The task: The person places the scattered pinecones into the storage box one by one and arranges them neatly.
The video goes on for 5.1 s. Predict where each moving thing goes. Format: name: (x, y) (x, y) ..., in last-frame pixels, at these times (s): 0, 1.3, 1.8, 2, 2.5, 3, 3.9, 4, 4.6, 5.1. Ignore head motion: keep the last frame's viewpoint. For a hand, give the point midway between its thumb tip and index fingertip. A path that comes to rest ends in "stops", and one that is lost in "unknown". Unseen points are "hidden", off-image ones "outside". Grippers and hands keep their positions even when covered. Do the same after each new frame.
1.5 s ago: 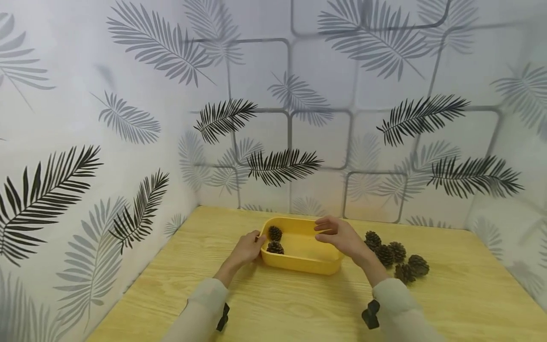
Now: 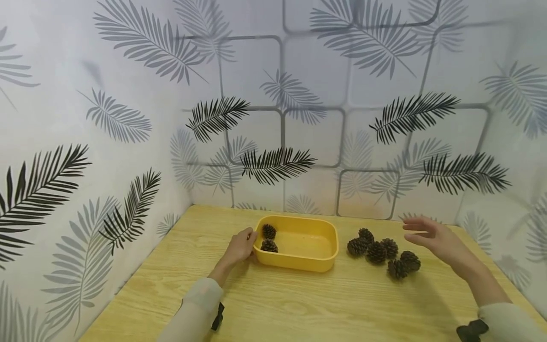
right hand: (394, 222) (390, 245) (385, 250) (384, 255) (382, 258) (380, 260) (379, 260) (378, 259) (380, 253) (379, 249)

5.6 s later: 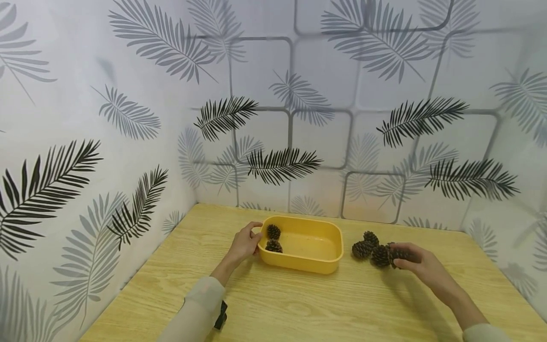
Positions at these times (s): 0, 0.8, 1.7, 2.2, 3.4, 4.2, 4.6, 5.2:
brown pinecone: (398, 256) (393, 247) (384, 233) (379, 224) (350, 213) (330, 214) (323, 215) (307, 222)
right hand: (383, 245) (378, 239) (371, 222) (368, 214) (341, 206) (324, 208) (317, 209) (300, 215)

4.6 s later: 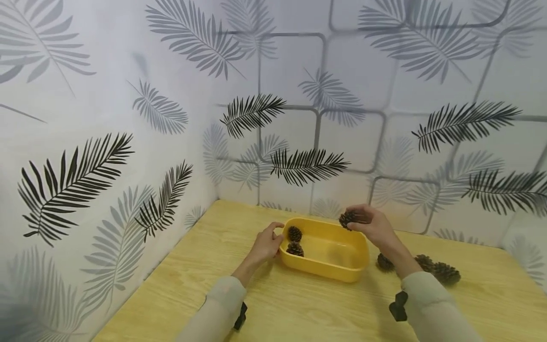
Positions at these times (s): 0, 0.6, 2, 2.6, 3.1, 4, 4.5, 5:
brown pinecone: (349, 220) (331, 227) (314, 237) stops
right hand: (342, 214) (324, 219) (308, 228) (309, 229) (319, 225) (356, 218) (389, 227) (409, 236)

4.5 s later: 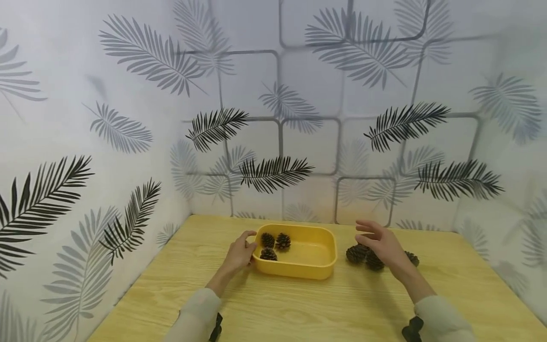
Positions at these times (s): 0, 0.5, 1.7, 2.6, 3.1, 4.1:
right hand: (350, 223) (369, 229) (377, 242) (364, 247) stops

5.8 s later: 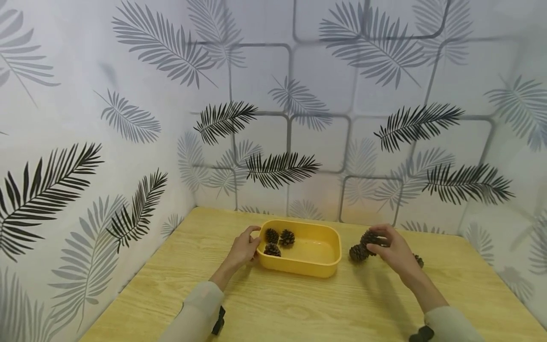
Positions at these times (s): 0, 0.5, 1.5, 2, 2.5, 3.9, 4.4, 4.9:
brown pinecone: (373, 241) (363, 238) (330, 223) (318, 224) (310, 229) (293, 243) (293, 248) (292, 250)
right hand: (361, 231) (353, 226) (323, 215) (312, 215) (304, 220) (289, 234) (289, 240) (288, 244)

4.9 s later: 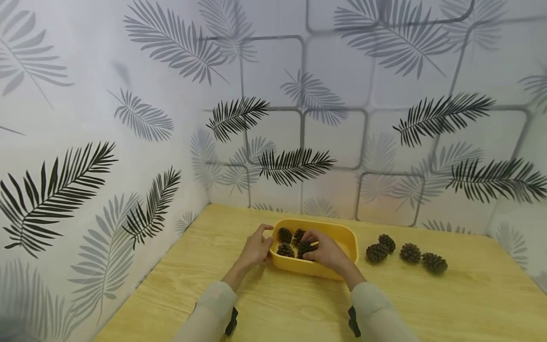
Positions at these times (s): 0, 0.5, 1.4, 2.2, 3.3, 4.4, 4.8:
right hand: (302, 243) (302, 243) (302, 235) (324, 232) (351, 229) (380, 230) (384, 232)

